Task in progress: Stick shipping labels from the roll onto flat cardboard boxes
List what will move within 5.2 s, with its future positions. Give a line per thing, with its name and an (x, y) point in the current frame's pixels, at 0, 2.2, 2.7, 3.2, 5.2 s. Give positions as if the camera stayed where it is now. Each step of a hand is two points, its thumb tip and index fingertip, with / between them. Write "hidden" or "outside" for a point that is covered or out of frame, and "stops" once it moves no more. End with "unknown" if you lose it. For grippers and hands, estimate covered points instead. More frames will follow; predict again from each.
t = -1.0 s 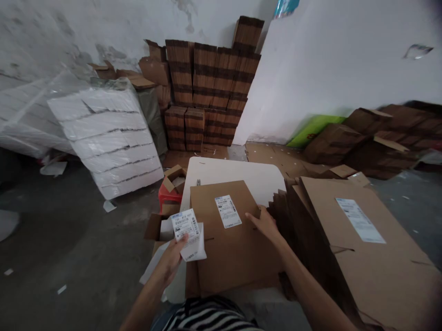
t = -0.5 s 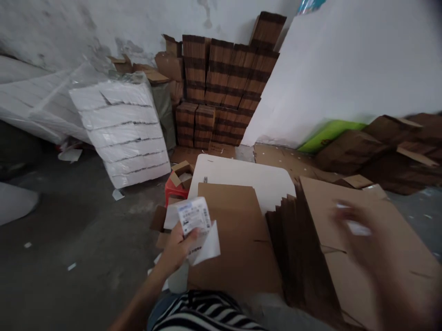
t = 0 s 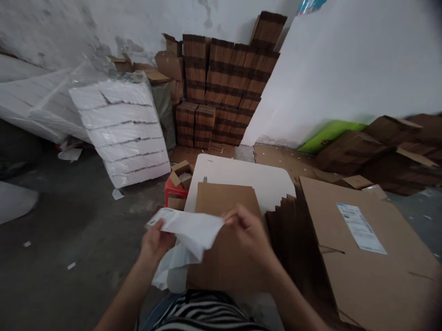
strip of shipping labels: (168, 230) (182, 239) (185, 227) (183, 227) (206, 233)
flat cardboard box: (228, 237) (305, 222) (416, 274) (397, 260) (397, 260)
white shipping label: (199, 227) (296, 192) (387, 229) stops
left hand: (165, 220)/(166, 212) (182, 233)/(182, 232) (186, 226)/(188, 226) (185, 227)/(183, 218) (206, 238)/(208, 228)
right hand: (229, 214)/(227, 218) (379, 215)/(380, 209) (335, 208)/(359, 208) (320, 232)/(336, 209) (234, 232)/(233, 220)

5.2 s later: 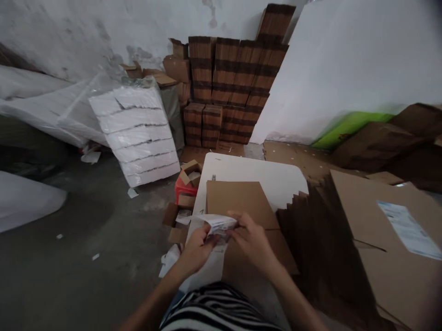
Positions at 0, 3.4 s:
left hand: (215, 231)/(217, 222) (215, 240)/(224, 228)
right hand: (242, 226)/(241, 215) (230, 235)/(230, 227)

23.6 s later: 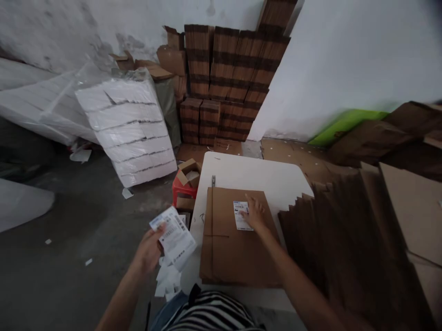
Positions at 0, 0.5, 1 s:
strip of shipping labels: (173, 236) (194, 244) (204, 238)
left hand: (167, 226)/(170, 223) (196, 228)/(200, 234) (205, 235)/(206, 230)

